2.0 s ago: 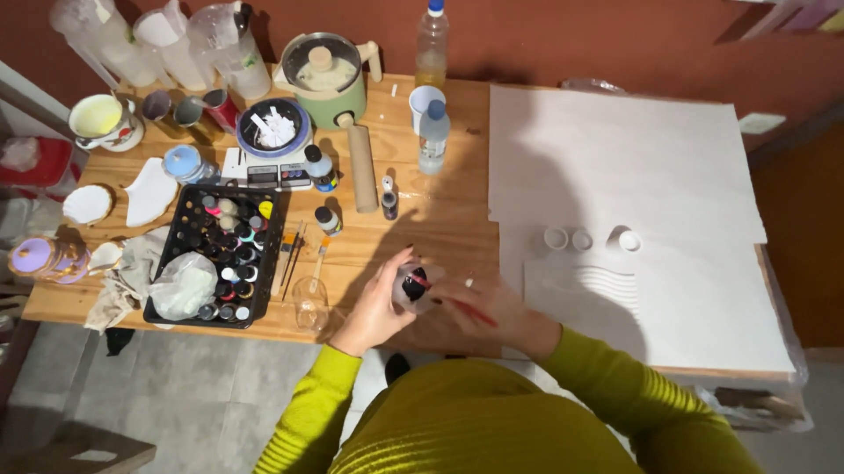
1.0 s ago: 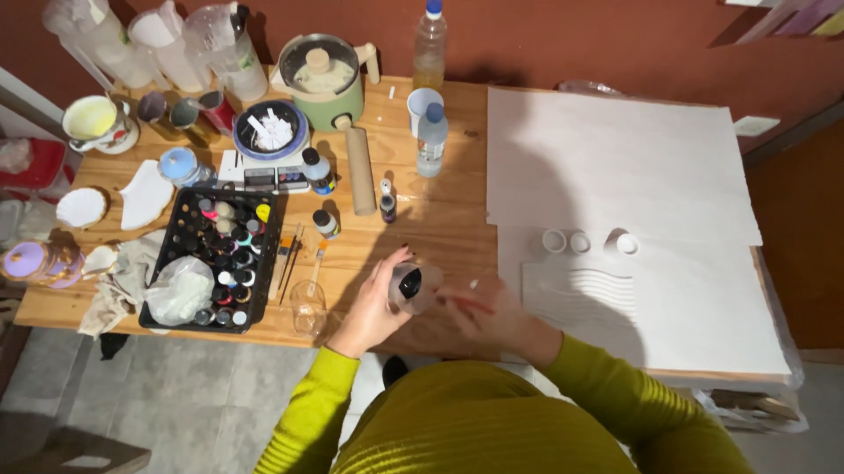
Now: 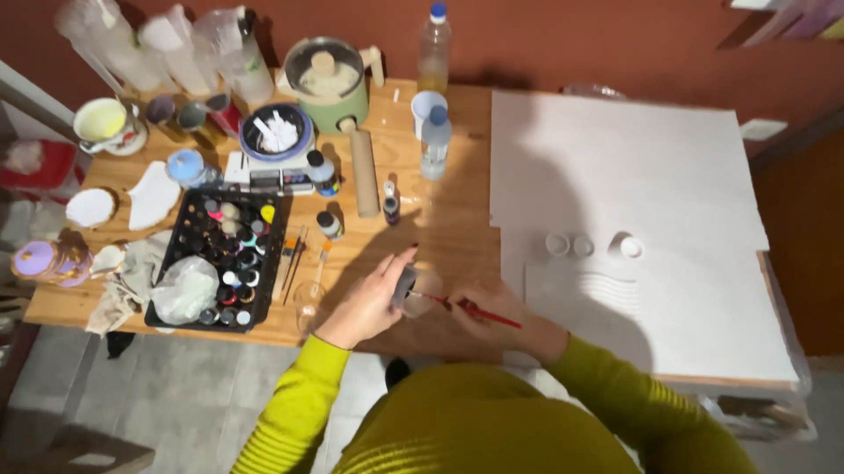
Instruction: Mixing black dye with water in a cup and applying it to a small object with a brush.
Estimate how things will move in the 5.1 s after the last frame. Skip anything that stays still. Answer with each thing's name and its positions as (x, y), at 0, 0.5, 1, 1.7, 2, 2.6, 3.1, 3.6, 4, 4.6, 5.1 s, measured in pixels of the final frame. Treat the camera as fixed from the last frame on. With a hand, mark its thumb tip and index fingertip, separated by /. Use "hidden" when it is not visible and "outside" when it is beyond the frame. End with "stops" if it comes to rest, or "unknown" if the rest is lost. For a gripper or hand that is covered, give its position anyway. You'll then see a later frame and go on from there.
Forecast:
clear plastic cup of black dye: (414, 288) (413, 291) (417, 293) (390, 272) stops
red paintbrush: (470, 309) (473, 320) (481, 311) (437, 331) (436, 323) (444, 319) (436, 327) (442, 322) (435, 327) (448, 315) (452, 308)
left hand: (396, 307)/(413, 248) (390, 308)/(420, 246) (394, 312)/(422, 248) (364, 250)/(392, 249) (372, 253)/(391, 252) (365, 251)/(390, 247) (366, 250)/(399, 246) (364, 251)/(395, 245) stops
right hand: (453, 308)/(453, 305) (450, 315)/(449, 309) (459, 301)/(455, 296) (423, 326)/(416, 314) (422, 318)/(418, 307) (425, 309)/(423, 298) (416, 317)/(410, 309) (423, 313)/(419, 301) (419, 322)/(415, 314) (431, 304)/(428, 295) (430, 300)/(428, 292)

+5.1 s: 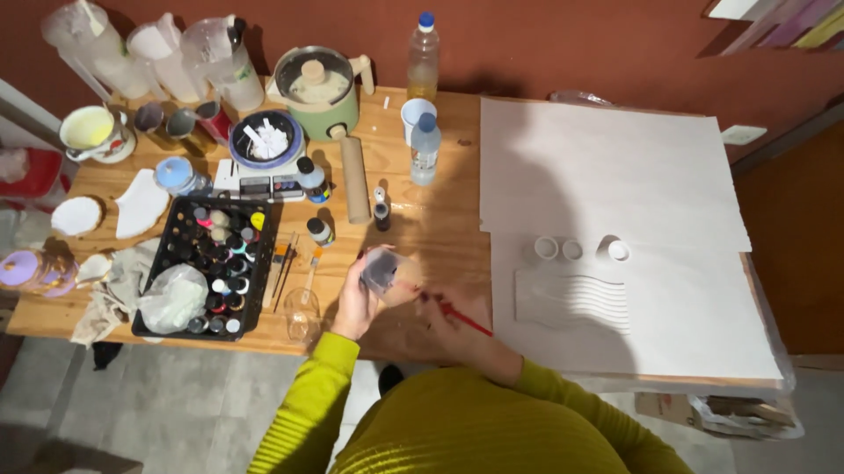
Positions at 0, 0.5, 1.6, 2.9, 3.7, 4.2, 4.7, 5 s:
clear plastic cup of black dye: (386, 274) (392, 271) (401, 298) stops
red paintbrush: (447, 308) (452, 281) (431, 289) (428, 312) stops
small clear water bottle: (425, 150) (425, 150) (425, 150) (435, 160) (474, 257) (441, 272) (435, 270) (433, 270)
light blue bottle cap: (427, 121) (427, 121) (427, 121) (433, 141) (495, 270) (347, 322) (381, 404) (400, 403)
left hand: (361, 256)/(385, 248) (369, 262)/(384, 251) (416, 316)/(378, 267) (335, 286)/(321, 259) (463, 271)/(468, 255) (355, 328)/(340, 306) (392, 406)/(371, 391) (413, 404)/(395, 389)
right hand: (426, 301)/(423, 293) (438, 284)/(438, 280) (423, 293)/(417, 289) (410, 180)/(422, 148) (467, 281)/(461, 235) (448, 291)/(425, 253) stops

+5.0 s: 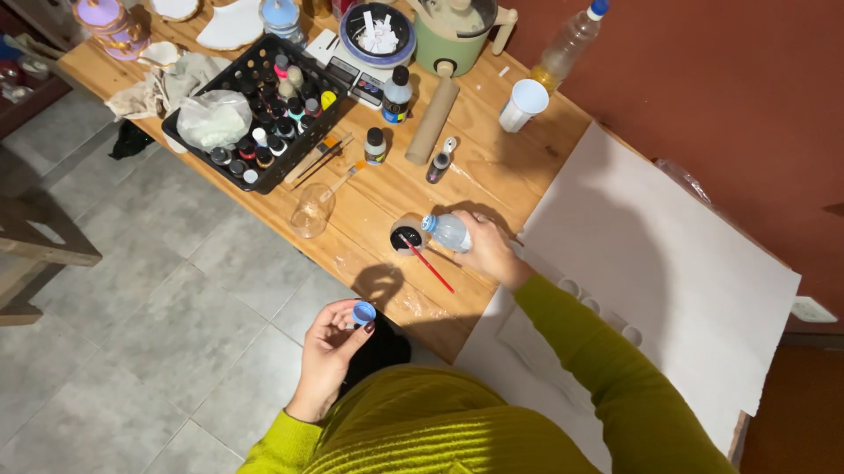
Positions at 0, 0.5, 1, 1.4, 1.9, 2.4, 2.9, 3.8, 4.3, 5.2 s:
clear plastic cup of black dye: (407, 236) (407, 236) (407, 236) (407, 236) (407, 236) (407, 236) (407, 236) (407, 236) (403, 232) (436, 261)
red paintbrush: (427, 263) (427, 263) (427, 263) (427, 263) (427, 263) (427, 263) (427, 263) (427, 263) (427, 263) (479, 247)
small clear water bottle: (455, 233) (455, 234) (456, 234) (457, 235) (457, 236) (455, 226) (457, 213) (491, 143) stops
light blue bottle cap: (363, 312) (360, 311) (359, 314) (359, 314) (358, 314) (368, 304) (433, 198) (506, 123) (516, 114) (516, 114)
left hand: (369, 328)/(362, 305) (367, 326)/(359, 303) (366, 328)/(360, 305) (365, 329)/(359, 307) (366, 328)/(360, 306) (371, 319)/(366, 297) (432, 207)/(424, 197) (385, 201)/(390, 175) (407, 248)/(395, 204) (447, 281)/(435, 244)
right hand: (455, 255)/(452, 214) (456, 253)/(453, 216) (460, 254)/(455, 215) (462, 253)/(456, 216) (463, 254)/(456, 217) (454, 248)/(452, 207) (450, 235)/(453, 188) (474, 151)/(490, 130) (492, 190)/(509, 167) (473, 250)/(466, 246)

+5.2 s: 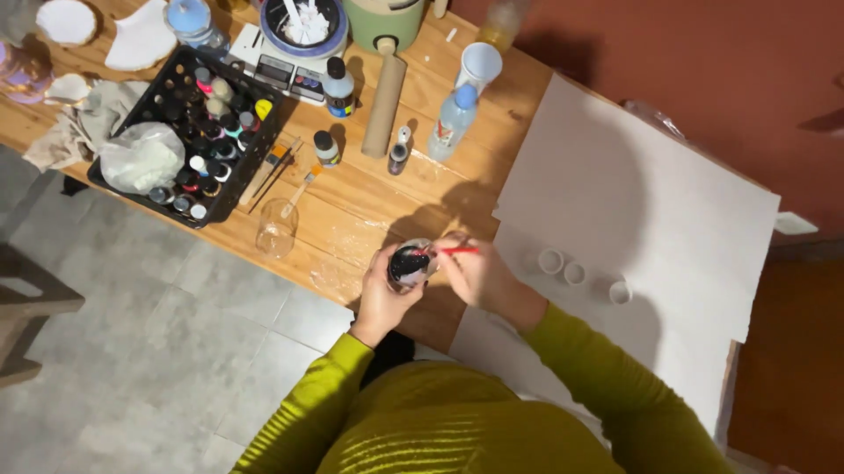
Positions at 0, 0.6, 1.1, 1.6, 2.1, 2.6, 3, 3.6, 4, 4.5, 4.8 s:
clear plastic cup of black dye: (411, 263) (412, 262) (413, 252) (452, 266) (549, 309) (590, 352) (589, 356) (579, 339) (548, 308) (509, 285) (509, 286)
red paintbrush: (448, 250) (460, 252) (469, 265) (515, 275) (626, 327) (643, 397) (673, 385) (665, 394) (621, 359) (580, 328) (572, 342)
left hand: (425, 283)/(405, 248) (422, 281)/(400, 238) (420, 276)/(409, 225) (459, 289)/(454, 241) (559, 333)/(552, 286) (603, 366)/(584, 321) (591, 368)/(582, 326) (567, 349)/(564, 315) (527, 318)/(535, 279) (491, 294)/(501, 253) (492, 296)/(499, 252)
right hand: (442, 257)/(434, 253) (452, 256)/(446, 257) (460, 265)/(446, 246) (500, 278)/(493, 270) (613, 328)/(606, 322) (626, 390)/(630, 391) (651, 378)/(655, 376) (652, 383)/(650, 383) (612, 350)/(606, 353) (578, 322)/(562, 319) (566, 333)/(553, 332)

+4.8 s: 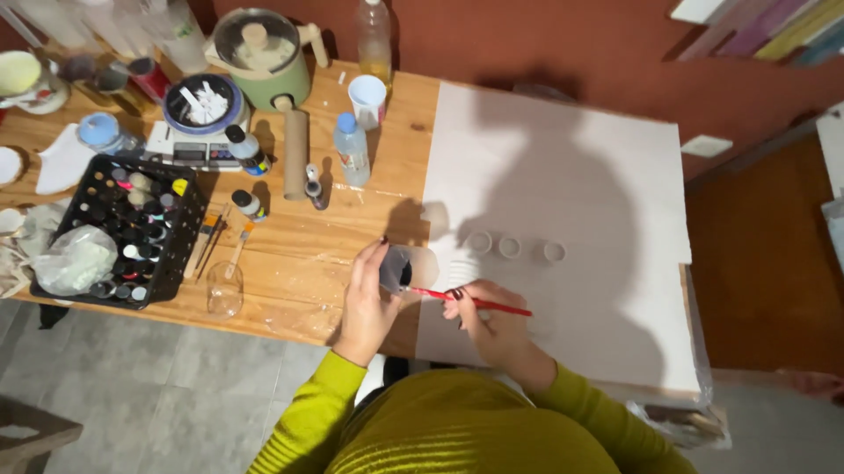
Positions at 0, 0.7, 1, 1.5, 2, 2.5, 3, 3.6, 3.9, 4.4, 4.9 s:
clear plastic cup of black dye: (406, 271) (380, 278) (383, 285) (390, 290) (387, 290) (391, 291) (391, 290) (391, 286) (387, 283) (381, 288) (380, 307)
red paintbrush: (470, 302) (453, 308) (457, 315) (453, 312) (451, 327) (459, 319) (460, 313) (449, 323) (464, 299) (443, 339) (441, 366)
left hand: (400, 287)/(384, 243) (358, 275)/(384, 245) (351, 254)/(386, 255) (358, 258)/(394, 262) (357, 254)/(395, 260) (360, 255)/(400, 262) (359, 253)/(399, 262) (359, 253)/(392, 255) (355, 253)/(386, 251) (350, 250)/(397, 260) (361, 257)/(408, 279)
right hand: (463, 295)/(452, 299) (444, 306)/(440, 301) (442, 316)/(435, 314) (437, 310)/(430, 303) (437, 322)/(429, 318) (445, 314)/(440, 312) (448, 307)/(448, 308) (439, 315)/(433, 311) (450, 298)/(448, 294) (429, 340)/(424, 333) (414, 370)/(419, 357)

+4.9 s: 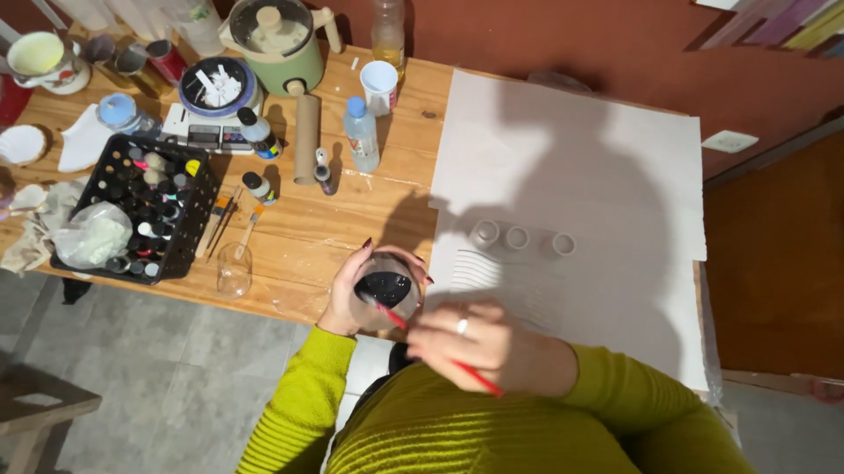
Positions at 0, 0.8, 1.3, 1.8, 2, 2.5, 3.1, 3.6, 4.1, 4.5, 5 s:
clear plastic cup of black dye: (385, 291) (385, 294) (385, 290) (391, 287) (394, 288) (395, 291) (396, 276) (385, 277) stops
red paintbrush: (440, 352) (453, 336) (448, 342) (442, 346) (442, 341) (461, 327) (463, 303) (466, 319) (465, 314) (440, 313) (443, 317)
left hand: (368, 241)/(415, 265) (371, 244)/(416, 270) (368, 240)/(413, 266) (371, 238)/(420, 262) (371, 240)/(418, 263) (371, 242)/(416, 264) (365, 239)/(400, 243) (347, 245)/(394, 247) (345, 248)/(388, 245) (349, 243)/(388, 238) (352, 241)/(399, 244)
right hand: (414, 353)/(418, 341) (433, 327)/(433, 325) (430, 334)/(427, 332) (426, 348)/(427, 339) (426, 342)/(422, 333) (450, 318)/(445, 317) (451, 301)/(452, 299) (451, 321)/(440, 315) (449, 309)/(438, 309) (424, 314)/(420, 309) (429, 314)/(421, 310)

